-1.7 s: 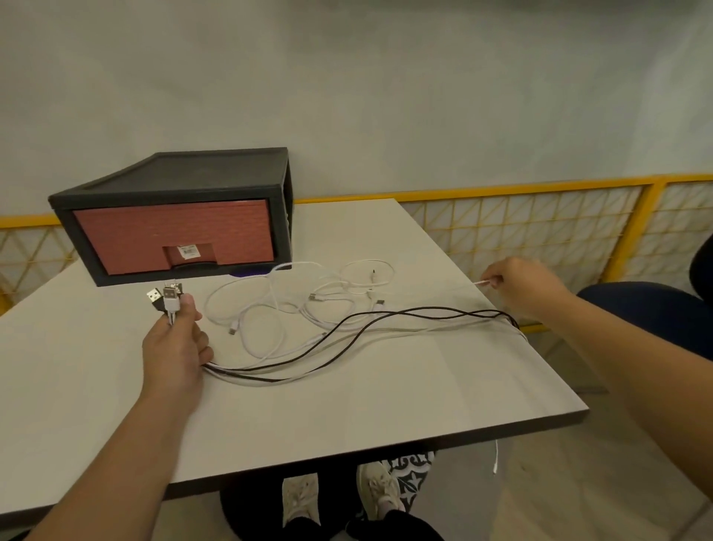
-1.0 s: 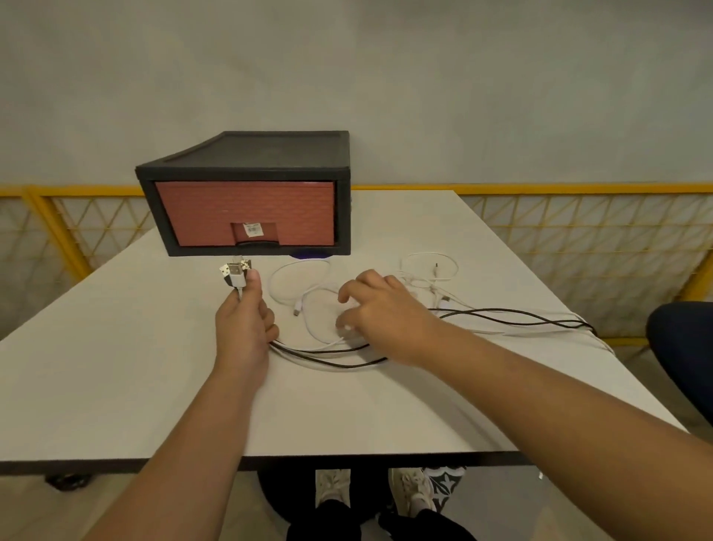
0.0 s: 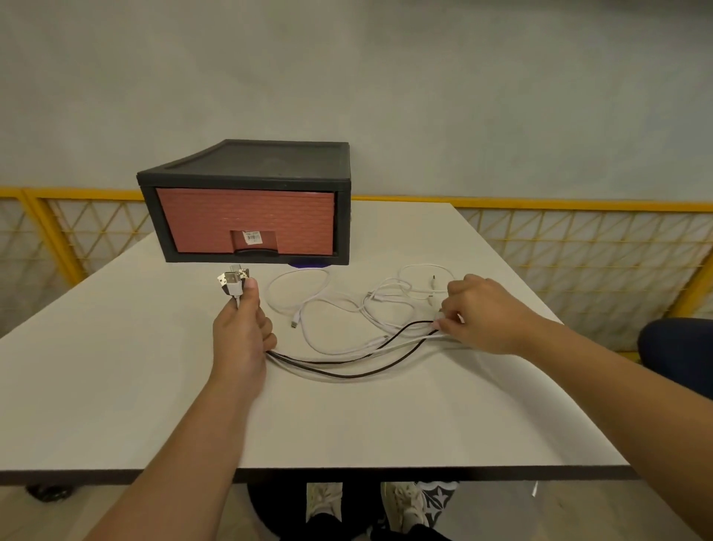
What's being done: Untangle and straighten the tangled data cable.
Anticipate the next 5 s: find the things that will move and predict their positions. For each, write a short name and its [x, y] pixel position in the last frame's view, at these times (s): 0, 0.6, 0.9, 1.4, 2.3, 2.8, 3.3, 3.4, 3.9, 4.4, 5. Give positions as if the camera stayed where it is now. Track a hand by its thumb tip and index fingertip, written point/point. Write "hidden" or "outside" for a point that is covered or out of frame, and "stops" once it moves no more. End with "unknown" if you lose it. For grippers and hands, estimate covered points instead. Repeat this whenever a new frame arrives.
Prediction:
long white USB cable: [334, 301] [316, 299] [315, 298] [313, 299] [337, 303] [337, 304] [342, 293] [343, 293] [330, 281] [320, 254] [326, 260]
white USB cable: [388, 307] hidden hidden hidden [385, 311] [385, 319] [368, 321] [369, 321] [371, 309] stops
left hand: [251, 278]/[246, 309] [255, 276]/[250, 306] [256, 276]/[250, 305] [271, 282]/[264, 304] [271, 284]/[266, 302] [270, 284]/[266, 302] [297, 287]/[291, 294] [293, 288]/[283, 304] [253, 278]/[250, 300] [261, 282]/[260, 304] [275, 281]/[284, 298]
right hand: [434, 319]/[460, 328] [340, 352]/[342, 344] [350, 326]/[345, 333] [343, 325]/[335, 335] [391, 267]/[383, 271] [351, 304]/[348, 303] [308, 271]/[307, 270] [304, 270]/[300, 269] [363, 271]/[367, 278] [373, 201]/[367, 200] [370, 180]/[352, 178]

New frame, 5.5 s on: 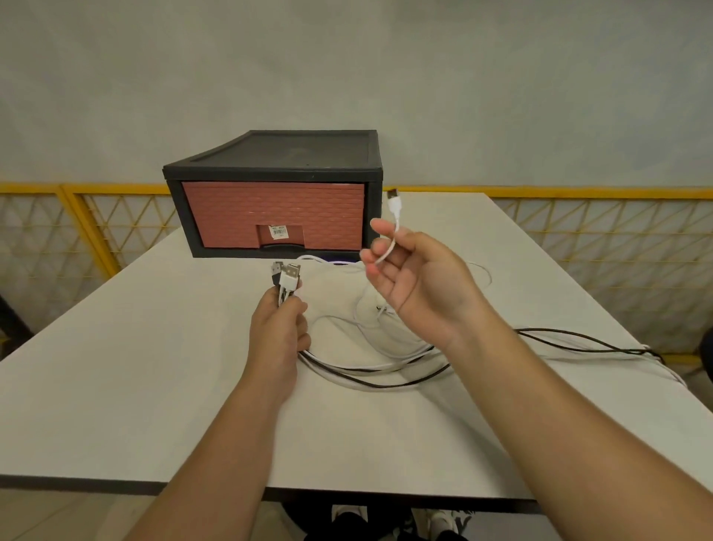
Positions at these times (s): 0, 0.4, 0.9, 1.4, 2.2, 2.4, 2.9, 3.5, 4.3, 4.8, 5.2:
bundle of black and white USB cables: [379, 373] [370, 373] [364, 380] [356, 378] [346, 366] [351, 356] [379, 357] [373, 364] [382, 370] stops
long white USB cable: [359, 264] [351, 265] [353, 276] [352, 276] [355, 279] [350, 279] [356, 275] [352, 258] [345, 245] [352, 230] [323, 162]
left hand: [300, 308]/[301, 298] [296, 297]/[302, 298] [302, 288]/[316, 301] [332, 296]/[331, 307] [296, 283]/[312, 307] [273, 278]/[291, 294] [267, 277]/[281, 300] [265, 279]/[278, 300] [303, 281]/[295, 305] [297, 280]/[289, 303] [296, 283]/[289, 306]
right hand: [391, 231]/[369, 223] [360, 283]/[347, 277] [334, 319]/[325, 305] [330, 322]/[317, 310] [326, 328]/[320, 328] [342, 322]/[330, 322] [376, 250]/[366, 253] [370, 208]/[359, 208] [388, 254]/[383, 252] [413, 256]/[403, 259] [400, 138]/[381, 134]

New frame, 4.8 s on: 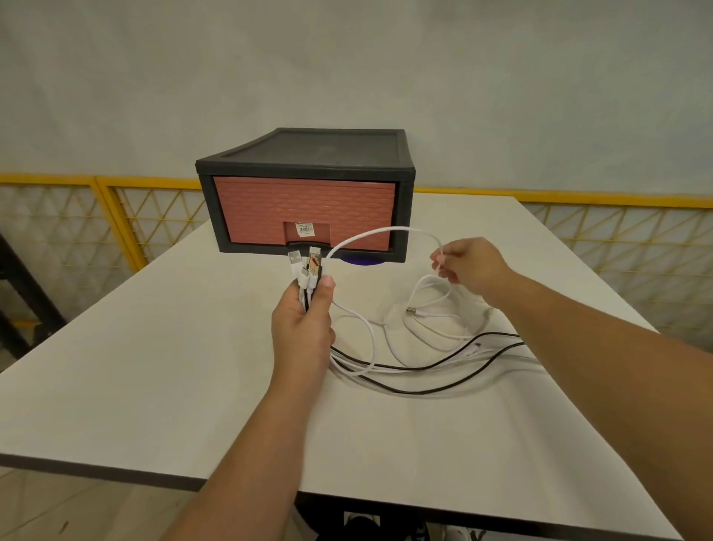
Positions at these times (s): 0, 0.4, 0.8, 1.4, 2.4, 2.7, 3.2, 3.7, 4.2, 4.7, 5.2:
bundle of black and white USB cables: [410, 374] [409, 374] [404, 370] [415, 381] [408, 378] [410, 371] [414, 366] [399, 377] [408, 375] [443, 383] [411, 394]
long white USB cable: [384, 230] [360, 159] [343, 188] [392, 302] [452, 277] [520, 323] [496, 357] [373, 309] [487, 279] [549, 312] hidden
left hand: [328, 279]/[319, 302] [325, 282]/[319, 305] [317, 274]/[315, 296] [369, 304]/[376, 283] [324, 290]/[333, 288] [304, 261]/[321, 271] [290, 231]/[307, 263] [271, 233]/[291, 268] [272, 230]/[294, 265] [310, 226]/[334, 263] [303, 245]/[303, 288]
right hand: [444, 259]/[433, 262] [440, 136]/[421, 132] [415, 191]/[410, 194] [381, 290]/[379, 286] [558, 273]/[546, 285] [683, 317]/[683, 338] [491, 317]/[467, 302] [387, 290]/[351, 277] [528, 257]/[516, 264] [666, 305]/[652, 315] [640, 335]/[601, 319]

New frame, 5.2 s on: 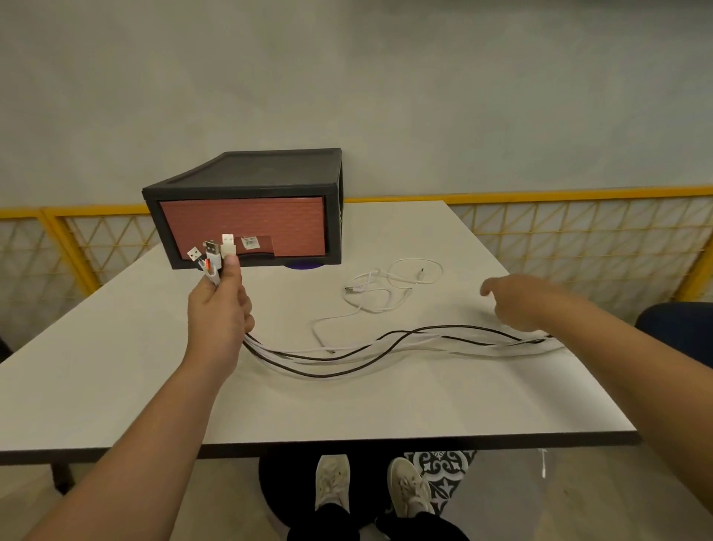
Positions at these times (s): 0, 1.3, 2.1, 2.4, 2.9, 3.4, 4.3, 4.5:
bundle of black and white USB cables: [325, 360] [341, 347] [343, 347] stops
white USB cable: [365, 301] [338, 277] [320, 246] [316, 252] [319, 265] [320, 271] [325, 278] [324, 278]
left hand: [230, 252]/[231, 285] [295, 276]/[283, 293] [293, 263]/[279, 286] [299, 263]/[310, 276] [308, 275]/[311, 282] [298, 268]/[300, 272] [305, 271]/[312, 272] [303, 274]/[312, 273]
right hand: [506, 300]/[485, 293] [364, 285]/[354, 283] [375, 235]/[370, 229] [353, 247]/[349, 242] [326, 271]/[322, 262] [337, 299]/[330, 291] [333, 288]/[333, 276] [336, 288]/[334, 292]

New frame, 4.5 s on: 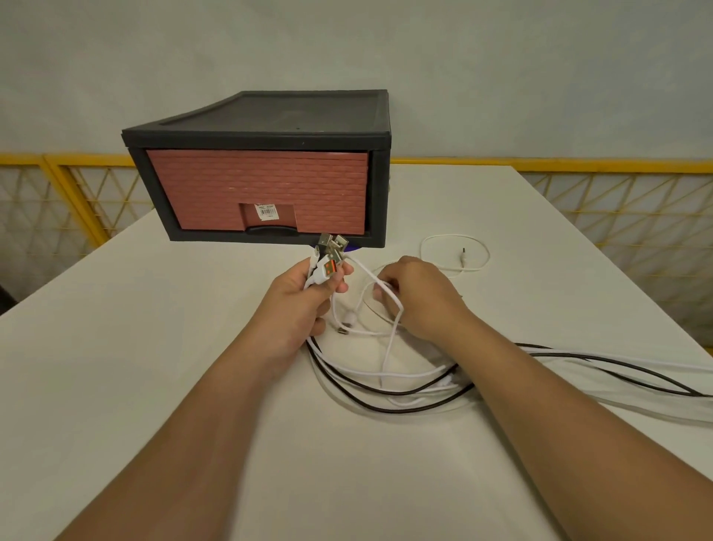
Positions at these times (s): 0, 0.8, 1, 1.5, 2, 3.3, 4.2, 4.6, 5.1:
bundle of black and white USB cables: [396, 392] [396, 377] [395, 376] [396, 377] [395, 377] [397, 378] [389, 365] [390, 365] [392, 379]
white USB cable: [384, 307] [382, 308] [381, 308] [377, 307] [381, 295] [378, 297] [391, 270] [478, 250] [357, 260]
thin off-white cable: [453, 254] [437, 258] [424, 260] [422, 254] [399, 255] [460, 249] stops
left hand: [337, 269]/[350, 269] [327, 262]/[331, 265] [324, 260]/[331, 261] [325, 260]/[332, 260] [326, 260]/[331, 261] [323, 261]/[332, 260] [306, 265]/[315, 259] [302, 261]/[316, 269] [309, 269]/[298, 284]
right hand: [381, 286]/[377, 291] [409, 280]/[401, 293] [399, 287]/[393, 294] [384, 312]/[389, 318] [406, 241]/[405, 252] [390, 289]/[403, 266] [488, 208]/[481, 206] [535, 165]/[524, 161] [356, 255]/[351, 268]

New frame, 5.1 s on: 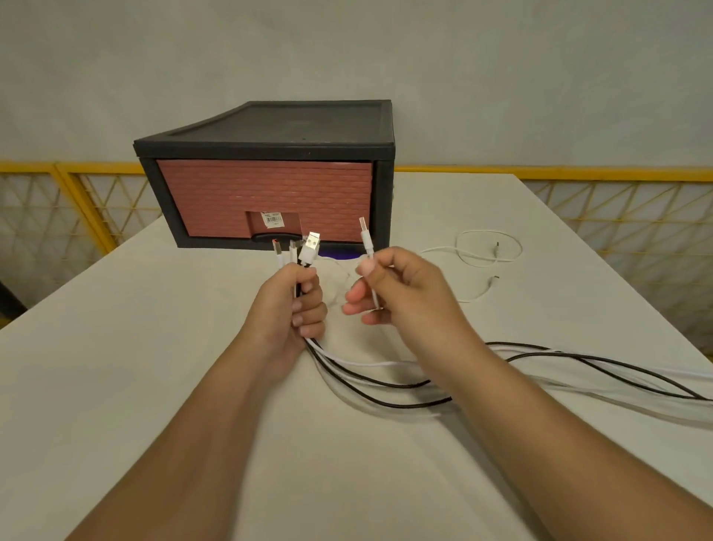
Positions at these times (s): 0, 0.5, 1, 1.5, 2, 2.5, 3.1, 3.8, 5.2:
bundle of black and white USB cables: [396, 385] [389, 382] [380, 381] [381, 346] [387, 353] [398, 380] [394, 355] [395, 362] [396, 366]
white USB cable: [362, 268] [348, 269] [345, 276] [356, 295] [398, 277] [365, 283] [418, 237] [699, 307] hidden
left hand: [315, 276]/[303, 290] [326, 280]/[332, 288] [338, 272]/[349, 283] [300, 245]/[320, 252] [305, 251]/[290, 266] [358, 255]/[331, 286] [302, 250]/[309, 267] [305, 267]/[312, 286] [316, 261]/[319, 287]
right hand: [361, 262]/[356, 275] [336, 298]/[327, 285] [336, 298]/[341, 290] [366, 302]/[356, 302] [407, 246]/[395, 243] [363, 265]/[357, 260] [454, 240]/[448, 240] outside [489, 266]/[480, 262]

